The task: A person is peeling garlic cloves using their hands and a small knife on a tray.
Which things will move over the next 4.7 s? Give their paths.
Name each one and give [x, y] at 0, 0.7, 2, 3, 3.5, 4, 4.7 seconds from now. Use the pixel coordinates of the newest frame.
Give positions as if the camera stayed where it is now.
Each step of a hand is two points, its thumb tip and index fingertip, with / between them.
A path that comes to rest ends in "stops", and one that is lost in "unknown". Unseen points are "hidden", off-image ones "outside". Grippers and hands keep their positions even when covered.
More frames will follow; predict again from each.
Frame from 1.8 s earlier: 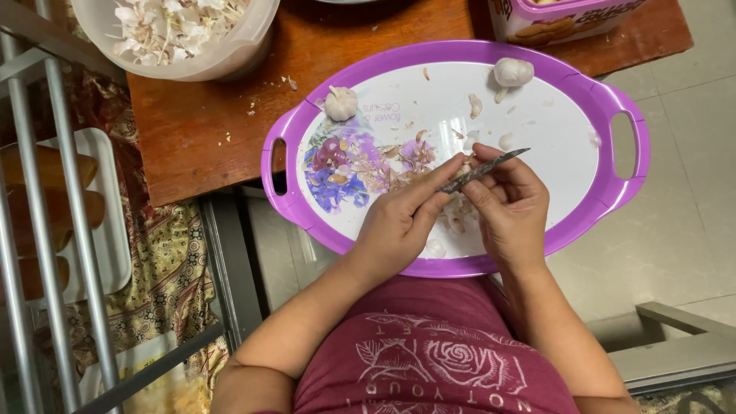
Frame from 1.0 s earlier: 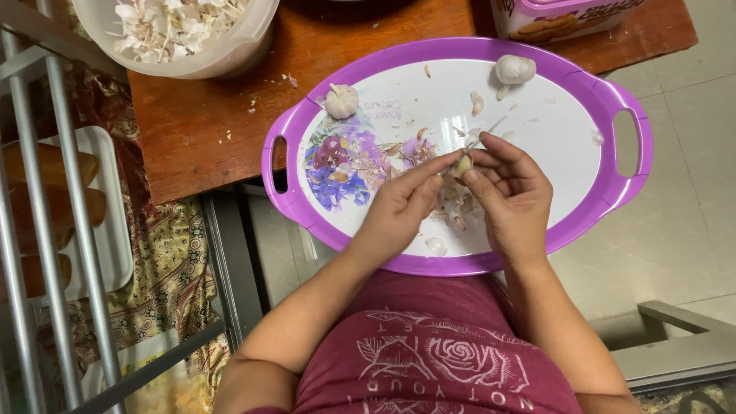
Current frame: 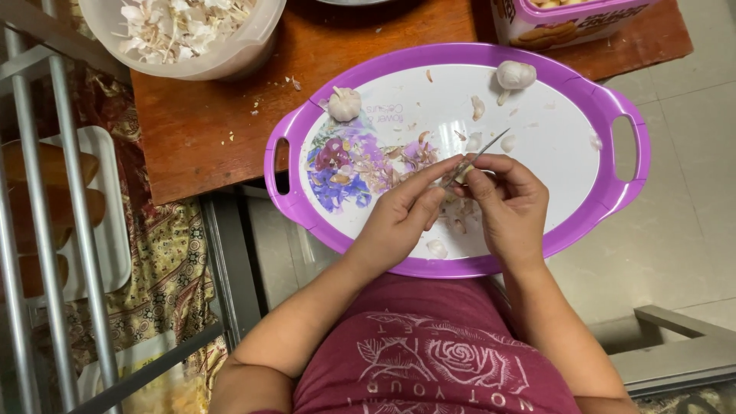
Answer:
small knife with dark handle: [458, 170] [449, 170] [466, 174] [463, 167] [440, 161] [469, 188] [455, 165]
left hand: [442, 192]/[461, 156] [429, 185]/[449, 165] [446, 191]/[465, 159] [441, 187]/[462, 162] [422, 178]/[442, 145] [450, 200]/[475, 170] [428, 185]/[453, 161]
right hand: [474, 173]/[476, 163] [474, 168]/[466, 158] [480, 172]/[474, 158] [484, 173]/[478, 160] [478, 181]/[481, 154] [464, 192]/[480, 164] [471, 182]/[474, 162]

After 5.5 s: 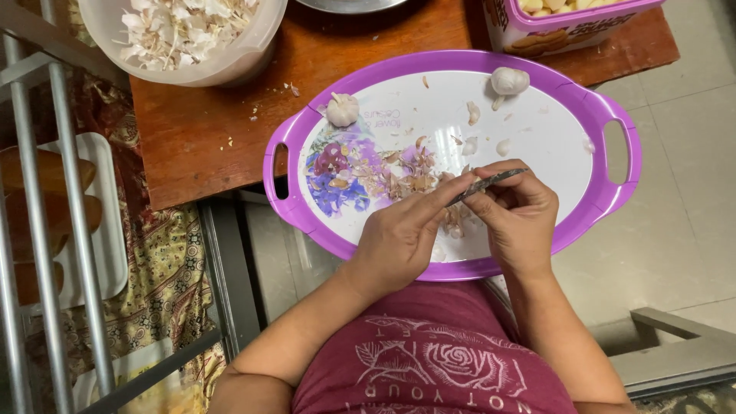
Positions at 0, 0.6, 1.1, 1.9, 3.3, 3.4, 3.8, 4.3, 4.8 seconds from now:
small knife with dark handle: [468, 191] [464, 191] [464, 177] [436, 178] [361, 164] [347, 161] [333, 164] [308, 161] [299, 156]
bunch of loose garlic skins: [416, 181] [416, 181] [416, 181] [416, 181] [416, 181] [416, 181] [371, 180] [323, 174] [347, 169]
left hand: [439, 211]/[468, 180] [444, 206]/[470, 173] [437, 199]/[467, 168] [418, 194]/[433, 170] [347, 177]/[347, 144] [333, 173]/[333, 143] [321, 179]/[316, 144] [294, 179]/[290, 145] [288, 176]/[287, 143]
right hand: [455, 192]/[474, 173] [465, 191]/[480, 174] [470, 187]/[476, 170] [481, 177]/[472, 158] [499, 165]/[499, 107] [470, 249]/[474, 153] [382, 235]/[372, 161] [316, 200]/[317, 185] [350, 174]/[354, 169]

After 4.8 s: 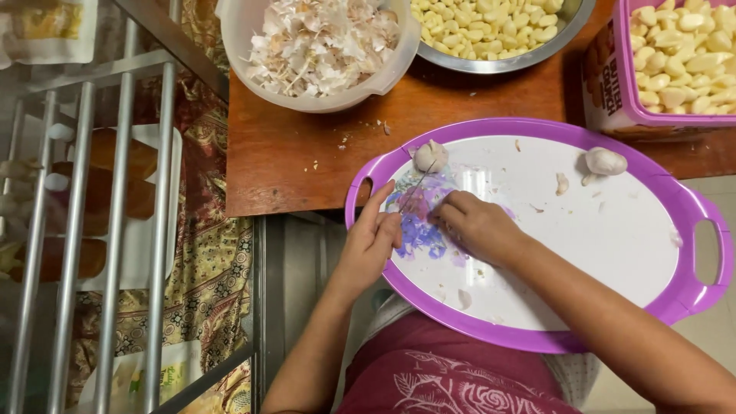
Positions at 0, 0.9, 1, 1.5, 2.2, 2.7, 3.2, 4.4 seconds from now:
small knife with dark handle: [405, 200] [318, 154] [309, 162] [287, 197] [410, 234] [569, 264] [589, 270] [579, 258]
whole garlic bulb: [605, 162] [605, 162] [605, 162] [605, 162] [605, 162] [597, 216] [616, 243] [595, 235]
translucent plastic bowl of garlic skins: [319, 38] [321, 74] [322, 87] stops
bunch of loose garlic skins: [442, 219] [492, 167] [473, 140] [343, 70] hidden hidden hidden hidden
left hand: [392, 218]/[393, 184] [323, 164]/[302, 121] [310, 181]/[292, 136] [296, 214]/[264, 166] [401, 251]/[396, 208] [520, 281]/[530, 249] [526, 280]/[540, 252] [510, 272]/[535, 236]
right hand: [435, 220]/[440, 216] [480, 129]/[487, 146] [458, 98]/[467, 123] [350, 36]/[325, 19] [490, 145]/[491, 123] [625, 212]/[605, 191] [698, 228]/[619, 224] [653, 216]/[609, 216]

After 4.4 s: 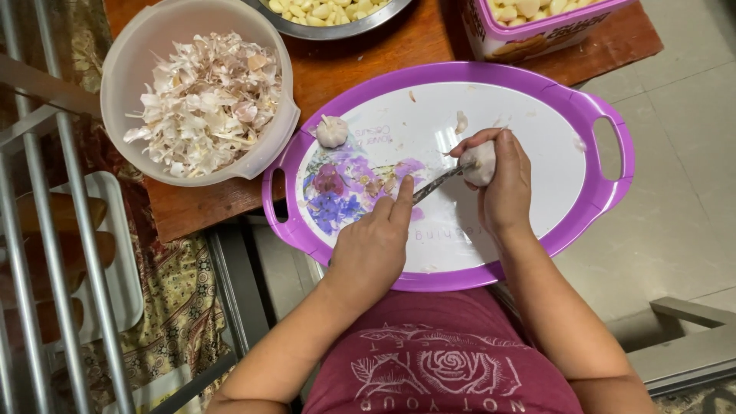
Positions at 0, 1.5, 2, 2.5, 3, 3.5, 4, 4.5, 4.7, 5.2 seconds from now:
small knife with dark handle: [425, 191] [450, 194] [452, 197] [433, 209] [362, 243] stops
whole garlic bulb: [480, 163] [486, 157] [488, 158] [506, 157] [484, 181] [470, 188] [462, 187] [449, 195] stops
left hand: [394, 222]/[408, 181] [433, 218]/[445, 184] [437, 218]/[448, 185] [429, 218]/[427, 188] [470, 200]/[468, 167] [452, 179]/[469, 166] [445, 182]/[448, 161] [442, 202]/[444, 178] [428, 190]/[440, 181] [432, 194]/[439, 187]
right hand: [508, 129]/[475, 141] [527, 124]/[480, 134] [530, 128]/[486, 134] [550, 131]/[516, 131] [528, 148]/[487, 157] [506, 158]/[468, 163] [498, 154]/[462, 162] [479, 160]/[447, 175] [479, 159]/[445, 176] [469, 157]/[448, 177]

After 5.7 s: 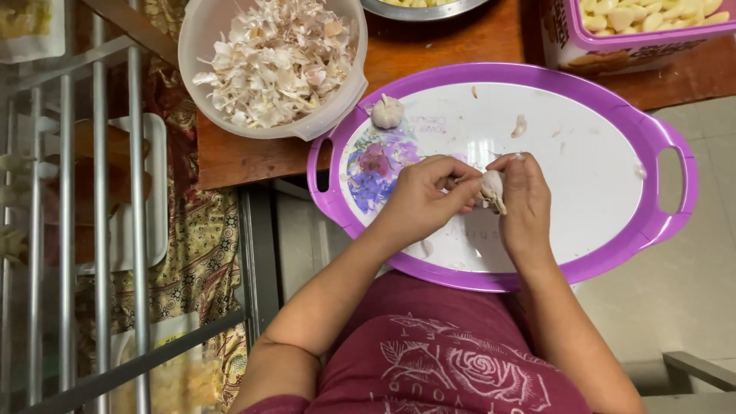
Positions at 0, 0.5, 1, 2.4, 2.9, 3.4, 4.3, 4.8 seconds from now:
whole garlic bulb: [491, 189] [501, 188] [508, 181] [513, 216] [507, 212] [526, 174] [521, 180] [511, 184]
left hand: [475, 183]/[480, 180] [408, 115]/[418, 114] [311, 56]/[297, 11] [503, 223]/[504, 231] [492, 215]/[501, 217] [512, 178]/[535, 165] [500, 163]/[517, 160] [495, 155]/[506, 153]
right hand: [520, 160]/[491, 170] [538, 154]/[498, 165] [541, 160]/[508, 158] [539, 179]/[493, 174] [528, 163]/[486, 169] [578, 167]/[518, 153] [568, 154]/[507, 155] [547, 159]/[508, 159]

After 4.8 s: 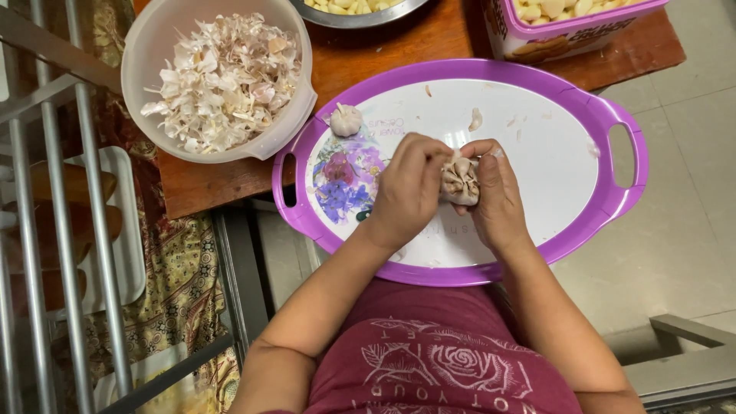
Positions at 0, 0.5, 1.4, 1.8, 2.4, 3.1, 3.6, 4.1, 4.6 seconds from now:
left hand: [440, 155]/[451, 151] [234, 67]/[230, 47] [430, 160]/[461, 142] [438, 173]/[452, 141] [432, 191]/[457, 153] [423, 181]/[450, 146] [442, 191]/[447, 146] [435, 200]/[453, 147] [431, 190]/[446, 147]
right hand: [492, 152]/[459, 154] [479, 158]/[462, 139] [468, 173]/[464, 155] [469, 167]/[471, 144] [466, 177]/[465, 152] [474, 171]/[455, 159] [465, 173]/[468, 159] [464, 178]/[466, 163] [469, 176]/[458, 158]

